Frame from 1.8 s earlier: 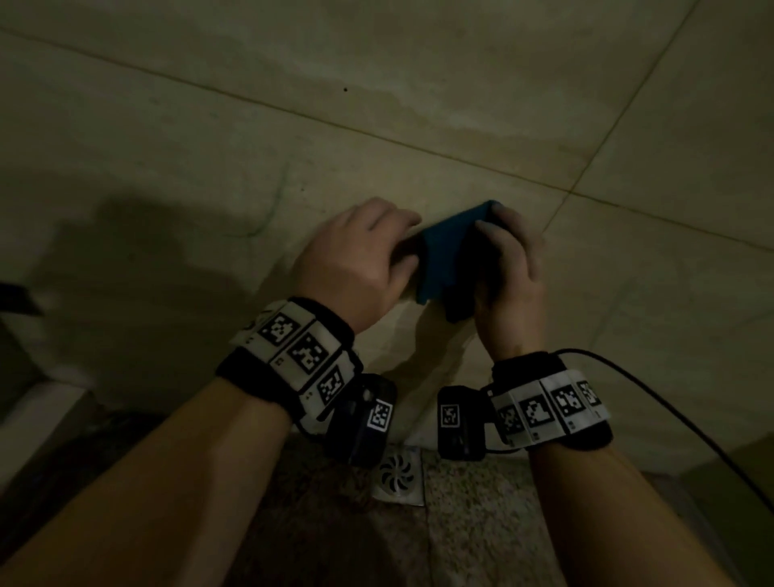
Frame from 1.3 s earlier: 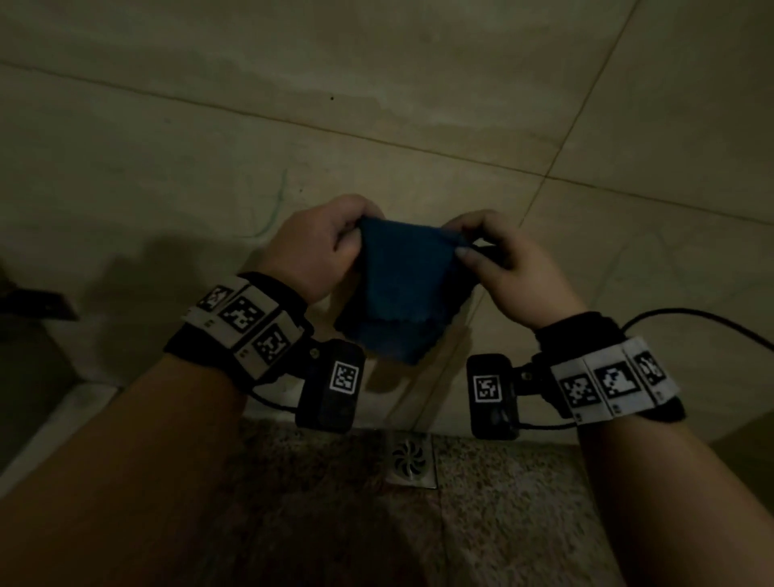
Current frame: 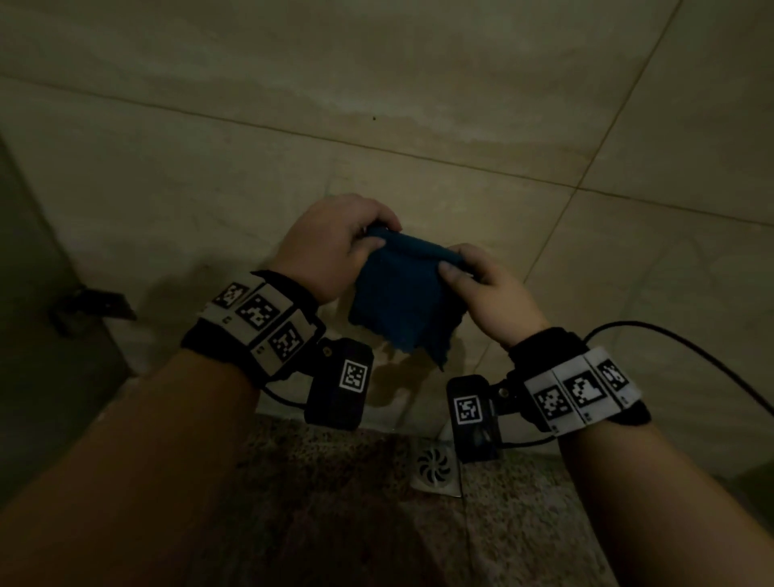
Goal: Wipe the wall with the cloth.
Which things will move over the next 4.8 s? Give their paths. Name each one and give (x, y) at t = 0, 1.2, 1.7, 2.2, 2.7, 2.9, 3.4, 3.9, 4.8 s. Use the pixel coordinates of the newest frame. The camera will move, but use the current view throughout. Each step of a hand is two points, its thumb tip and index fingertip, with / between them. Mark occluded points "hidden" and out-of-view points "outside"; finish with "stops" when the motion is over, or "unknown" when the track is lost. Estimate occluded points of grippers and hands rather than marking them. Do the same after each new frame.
blue cloth: (406, 290) (390, 174) (390, 166) (368, 215) (369, 179) (357, 198) (325, 209) (300, 187) (264, 176)
left hand: (376, 234)/(393, 222) (392, 218)/(383, 145) (415, 204)/(408, 138) (387, 248)/(386, 194) (383, 216)/(383, 158) (370, 233)/(372, 183) (329, 241)/(341, 189) (316, 221)/(306, 169) (285, 211)/(267, 158)
right hand: (437, 262)/(431, 268) (437, 211)/(452, 164) (471, 217)/(517, 159) (433, 234)/(488, 170) (427, 235)/(475, 180) (398, 242)/(435, 182) (377, 235)/(402, 162) (368, 231)/(401, 168) (334, 234)/(357, 169)

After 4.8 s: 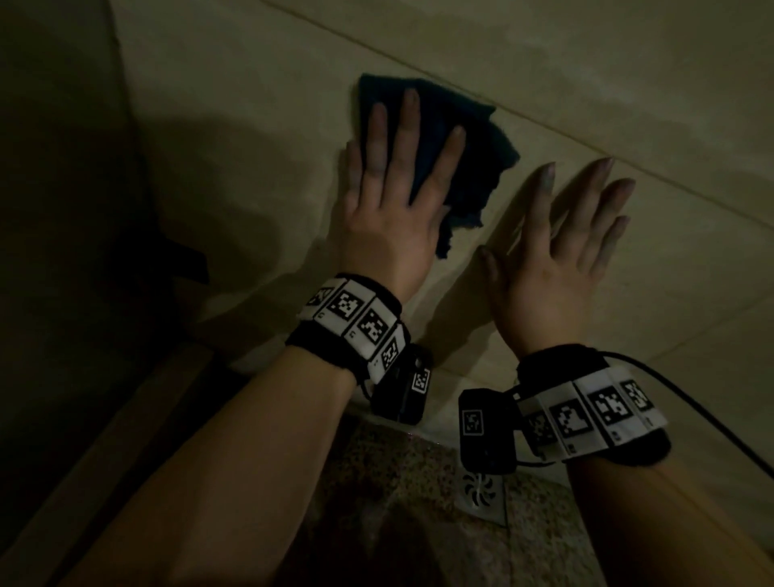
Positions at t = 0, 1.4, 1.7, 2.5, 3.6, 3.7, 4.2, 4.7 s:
blue cloth: (431, 155) (390, 168) (372, 213) (360, 136) (326, 144) (311, 101) (313, 188) (278, 96)
left hand: (440, 203)/(443, 134) (418, 200)/(405, 127) (394, 242)/(393, 177) (407, 144)/(371, 81) (368, 141)/(329, 77) (356, 98)/(304, 40) (352, 197)/(318, 138) (316, 96)/(259, 34)
right hand: (486, 241)/(553, 171) (472, 240)/(536, 168) (465, 242)/(529, 171) (460, 238)/(524, 166) (459, 244)/(515, 169) (458, 245)/(513, 170) (429, 235)/(478, 157) (414, 209)/(458, 109)

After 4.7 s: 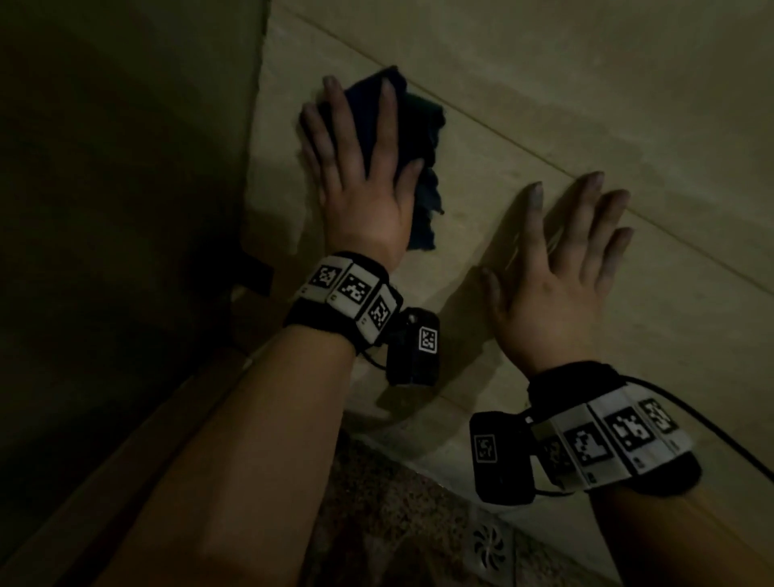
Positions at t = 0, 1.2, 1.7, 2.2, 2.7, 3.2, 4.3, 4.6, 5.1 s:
blue cloth: (381, 148) (358, 104) (316, 209) (306, 246) (333, 234) (355, 231) (388, 264) (372, 262) (451, 346)
left hand: (417, 153)/(376, 96) (380, 123)/(351, 45) (340, 217)/(314, 164) (331, 252)/(298, 207) (360, 240)/(332, 190) (385, 242)/(358, 194) (376, 224)/(348, 168) (346, 234)/(367, 184) (456, 315)/(520, 267)
right hand: (484, 262)/(545, 182) (457, 220)/(512, 130) (441, 269)/(474, 190) (441, 277)/(474, 202) (452, 294)/(479, 222) (481, 353)/(518, 293) (449, 330)/(461, 278) (395, 291)/(421, 229) (507, 310)/(454, 299)

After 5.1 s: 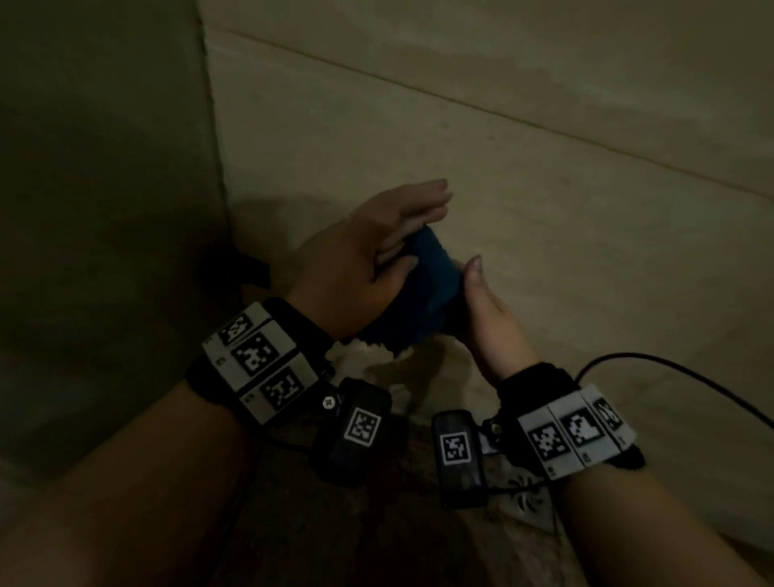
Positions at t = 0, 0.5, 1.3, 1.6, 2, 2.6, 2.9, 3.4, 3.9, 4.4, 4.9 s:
blue cloth: (418, 293) (457, 334) (416, 315) (391, 303) (394, 204) (396, 171) (373, 199) (361, 203) (378, 238) (383, 241) (387, 243)
left hand: (414, 262)/(452, 204) (441, 285)/(452, 262) (418, 290)/(413, 268) (392, 276)/(386, 254) (365, 179)/(357, 155) (327, 261)/(282, 163) (319, 265)/(271, 176) (324, 271)/(267, 183) (321, 272)/(270, 186) (329, 282)/(285, 195) (336, 276)/(293, 194)
right hand: (464, 251)/(427, 255) (475, 309)/(476, 286) (434, 322)/(455, 292) (413, 290)/(418, 276) (394, 261)/(389, 215) (383, 241)/(360, 167) (372, 241)/(329, 207) (355, 240)/(328, 186) (384, 257)/(351, 229) (369, 289)/(363, 233) (387, 265)/(358, 231)

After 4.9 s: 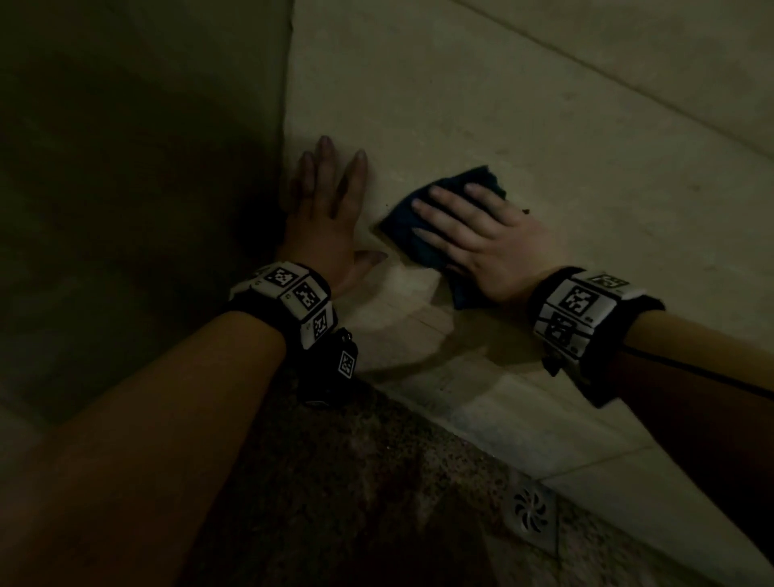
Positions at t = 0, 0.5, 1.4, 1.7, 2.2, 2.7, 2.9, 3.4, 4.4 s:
blue cloth: (450, 226) (501, 171) (577, 163) (564, 187) (562, 188) (560, 275) (568, 262) (645, 221) (713, 277)
left hand: (385, 253)/(358, 154) (418, 251)/(393, 142) (444, 261)/(424, 146) (457, 259)/(426, 146) (465, 249)/(426, 151) (468, 255)/(446, 157) (487, 263)/(475, 163) (514, 275)/(501, 169) (562, 307)/(530, 208)
right hand: (445, 250)/(421, 208) (488, 198)/(469, 149) (582, 183)/(565, 129) (554, 211)/(545, 167) (507, 226)/(514, 170) (548, 288)/(518, 258) (565, 279)/(536, 244) (628, 235)/(618, 196) (676, 292)/(707, 254)

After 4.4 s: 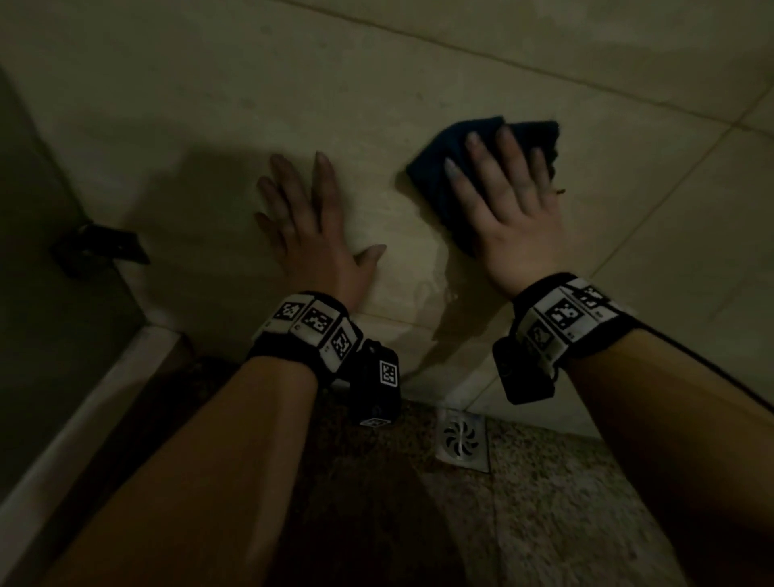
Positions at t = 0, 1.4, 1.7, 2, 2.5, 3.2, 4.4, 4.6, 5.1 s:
blue cloth: (484, 177) (571, 202) (560, 223) (505, 308) (500, 319) (465, 305) (453, 264) (450, 265) (414, 303)
left hand: (388, 243)/(314, 155) (432, 237)/(368, 142) (434, 241)/(370, 152) (429, 247)/(371, 164) (432, 269)/(387, 192) (384, 306)/(374, 236) (344, 302)/(338, 232) (346, 300)/(339, 231) (319, 295)/(304, 220)
right hand: (470, 200)/(462, 156) (550, 220)/(577, 173) (530, 245)/(554, 198) (502, 336)/(483, 298) (506, 342)/(486, 305) (465, 329)/(452, 292) (413, 283)/(426, 237) (414, 277)/(419, 241) (410, 312)/(380, 289)

